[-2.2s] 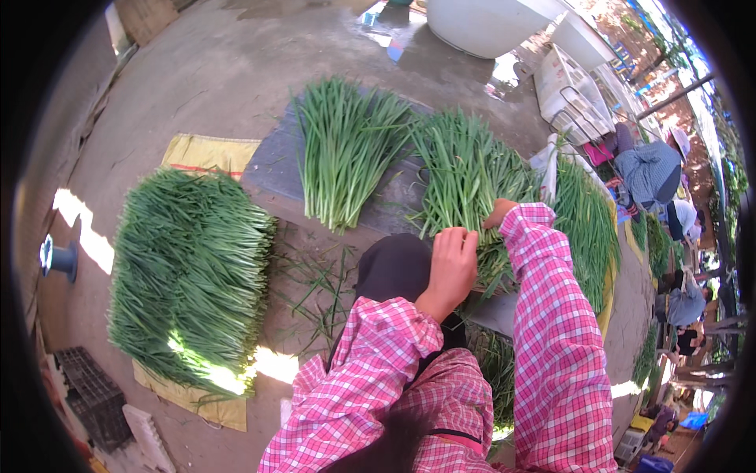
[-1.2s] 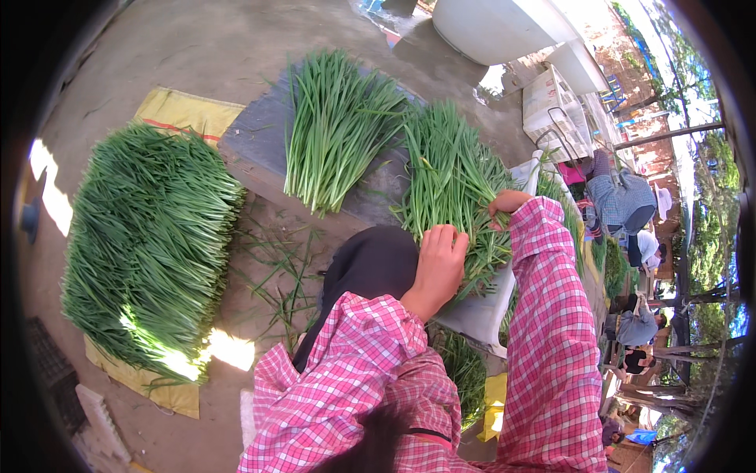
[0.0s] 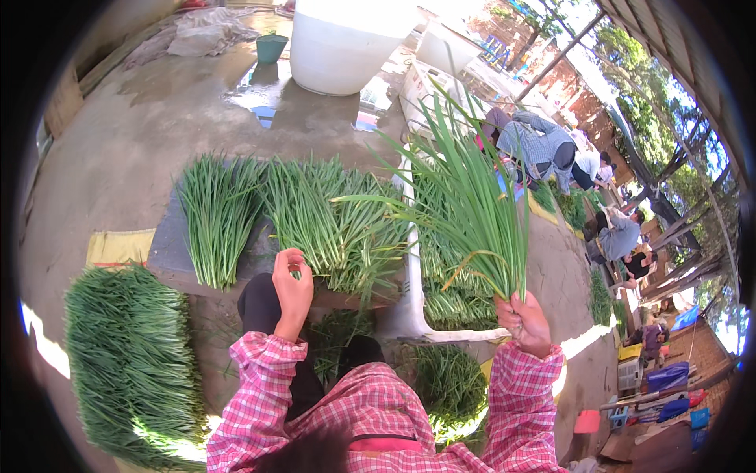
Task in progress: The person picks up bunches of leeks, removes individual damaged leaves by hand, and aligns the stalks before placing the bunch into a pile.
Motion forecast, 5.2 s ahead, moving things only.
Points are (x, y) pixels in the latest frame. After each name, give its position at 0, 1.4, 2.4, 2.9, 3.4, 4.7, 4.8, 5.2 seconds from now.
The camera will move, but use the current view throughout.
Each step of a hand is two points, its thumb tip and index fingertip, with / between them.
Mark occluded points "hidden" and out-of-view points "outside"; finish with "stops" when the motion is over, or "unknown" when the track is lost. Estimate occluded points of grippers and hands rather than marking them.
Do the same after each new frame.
bunch of green leeks: (478, 213) (460, 276) (422, 301) (396, 304) (346, 315) (319, 320) stops
left hand: (303, 265)/(300, 254) (378, 318)/(398, 300) (389, 384)/(378, 280) (396, 388)/(357, 284) (371, 364)/(356, 298) (334, 374)/(349, 290) (332, 385)/(351, 290) (357, 359)/(346, 288)
right hand: (517, 293)/(503, 295) (472, 382)/(444, 355) (457, 388)/(414, 377) (436, 391)/(404, 381) (401, 412)/(376, 387) (385, 420)/(366, 397) stops

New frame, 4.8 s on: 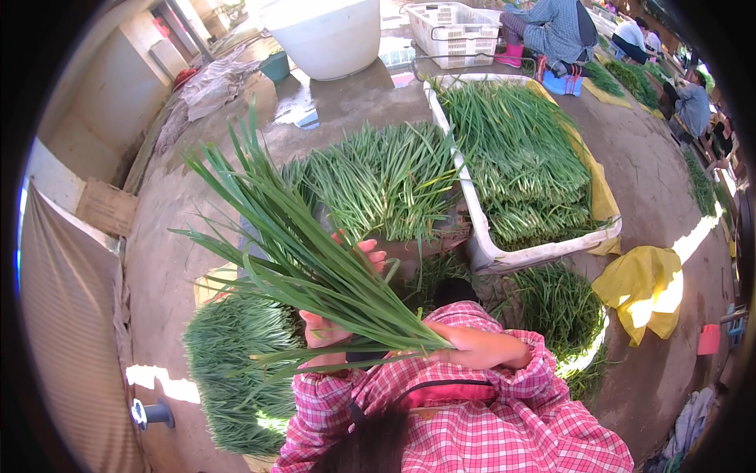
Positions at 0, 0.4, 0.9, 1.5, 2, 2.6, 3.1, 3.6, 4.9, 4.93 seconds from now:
bunch of green leeks: (319, 266) (321, 265) (312, 262) (345, 250) (365, 232) (329, 217) (323, 227) (351, 239) (329, 290) (328, 296)
left hand: (301, 315)/(343, 231) (332, 290)/(342, 232) (332, 248)/(333, 243) (354, 235)/(354, 227) (364, 211)/(369, 217) (309, 192)/(328, 205) (305, 198)/(320, 214) (292, 197)/(297, 210) (261, 243)/(267, 254) (260, 245)/(266, 255)
right hand: (429, 359)/(410, 337) (425, 358)/(411, 340) (433, 350)/(424, 294) (396, 321)/(411, 273) (467, 290)/(454, 296) (469, 280)/(438, 273) (434, 268)/(435, 296) (508, 299)/(511, 329) (553, 259)/(530, 252) (536, 270)/(513, 254)

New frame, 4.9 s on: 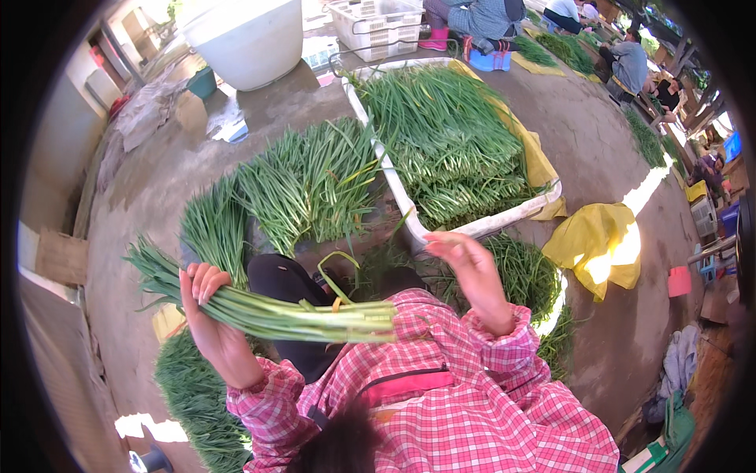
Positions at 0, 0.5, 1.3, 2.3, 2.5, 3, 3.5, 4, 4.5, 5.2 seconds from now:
bunch of green leeks: (254, 311) (253, 341) (245, 381) (323, 326) (330, 325) (339, 332) (334, 345) (223, 314) (231, 327) (258, 378)
left hand: (182, 272)/(189, 282) (182, 299)/(192, 304) (187, 434)/(194, 403) (256, 408)/(267, 375) (256, 398)/(271, 374) (225, 392)/(250, 375) (176, 360)/(202, 358) (211, 324)/(233, 322) (214, 325)/(243, 334) (177, 390)/(205, 387)
right hand: (460, 248)/(435, 236) (369, 336)/(336, 327) (344, 341)/(348, 320) (339, 318)/(348, 315) (347, 310)/(359, 308) (492, 279)/(495, 281) (498, 273)/(493, 240) (376, 389)/(325, 329) (337, 340)/(325, 334) (459, 357)/(456, 358)

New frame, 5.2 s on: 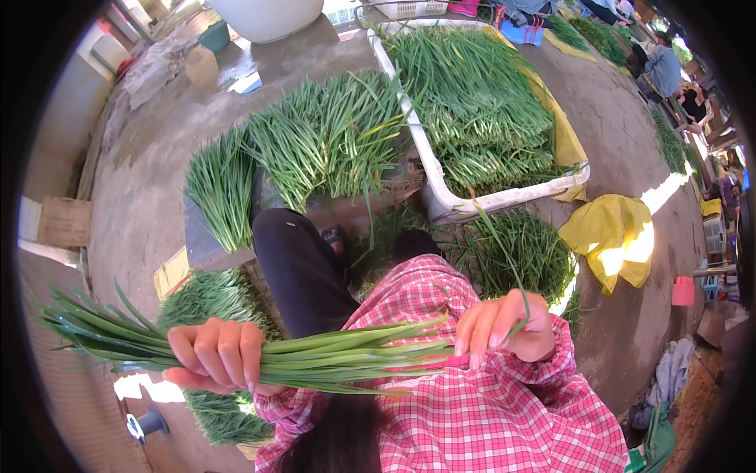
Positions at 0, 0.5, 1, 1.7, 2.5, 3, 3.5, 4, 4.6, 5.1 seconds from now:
bunch of green leeks: (262, 358) (269, 390) (301, 404) (279, 397) (276, 371) (284, 369) (248, 361) (272, 367) (278, 354) (247, 359)
left hand: (167, 375)/(200, 368) (216, 468)/(218, 434) outside outside/(232, 458) (209, 445)/(224, 409) (204, 437)/(230, 406) (143, 407)/(171, 397) (194, 440)/(213, 408) (180, 407)/(213, 390) (142, 399)/(177, 394)
right hand: (499, 347)/(496, 348) (418, 351)/(399, 345) (397, 363)/(377, 351) (389, 354)/(386, 335) (379, 341)/(371, 326) (400, 325)/(397, 313) (513, 246)/(510, 232) (380, 318)/(372, 307) (416, 292)/(416, 286) (493, 269)/(490, 264)

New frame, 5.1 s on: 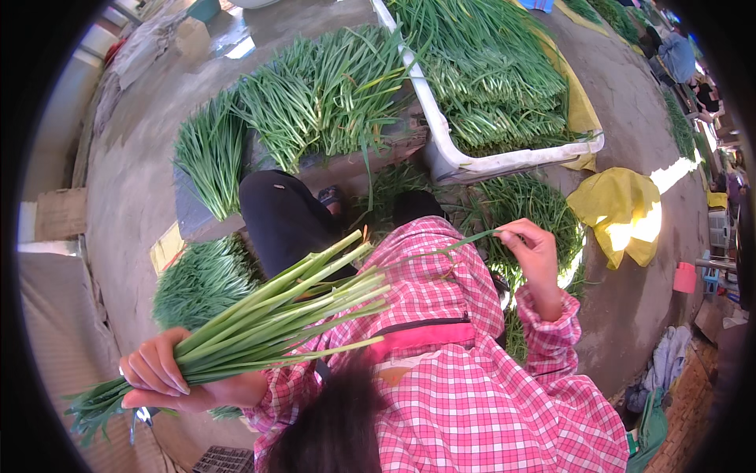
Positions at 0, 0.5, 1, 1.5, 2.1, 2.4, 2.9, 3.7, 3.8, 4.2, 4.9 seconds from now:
bunch of green leeks: (230, 341) (243, 342) (250, 335) (250, 335) (260, 335) (251, 341) (263, 333) (270, 331) (270, 332) (242, 336) (252, 332)
left hand: (124, 395)/(158, 385) (125, 386)/(161, 383) (133, 374)/(164, 368) (133, 369)/(168, 367) (146, 379)/(181, 370) (138, 384)/(173, 378) (138, 367)/(175, 368) (142, 365)/(179, 363) (142, 364)/(179, 362) (138, 367)/(162, 367) (142, 350)/(174, 357)
right hand: (505, 235)/(501, 230) (463, 253)/(450, 212) (414, 264)/(413, 237) (404, 279)/(392, 263) (411, 281)/(401, 263) (427, 244)/(423, 223) (388, 295)/(364, 285) (381, 286)/(371, 289) (383, 281)/(371, 283) (597, 289)/(594, 285) (410, 311)/(386, 279)

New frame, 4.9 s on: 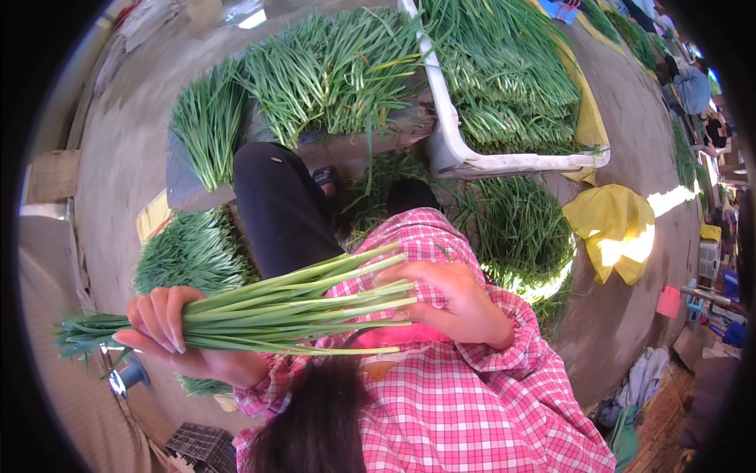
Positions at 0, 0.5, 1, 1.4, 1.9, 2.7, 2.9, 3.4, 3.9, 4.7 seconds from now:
bunch of green leeks: (236, 317) (175, 311) (181, 103) (268, 167) (320, 190) (322, 201) (327, 205) (343, 216) (340, 226) (348, 227)
left hand: (117, 329)/(150, 339) (132, 310)/(157, 314) (210, 194)/(206, 199) (260, 243)/(243, 239) (306, 268)/(286, 259) (310, 274)/(299, 256) (310, 276)/(302, 258) (318, 284)/(306, 275) (318, 292)/(305, 281) (320, 296)/(308, 290)
right hand: (406, 307)/(386, 271) (496, 259)/(494, 256) (486, 179)/(482, 163) (312, 233)/(300, 176) (366, 202)/(370, 162) (395, 274)/(390, 266) (406, 274)/(393, 263) (413, 282)/(389, 283) (347, 256)/(345, 232) (365, 275)/(361, 265)

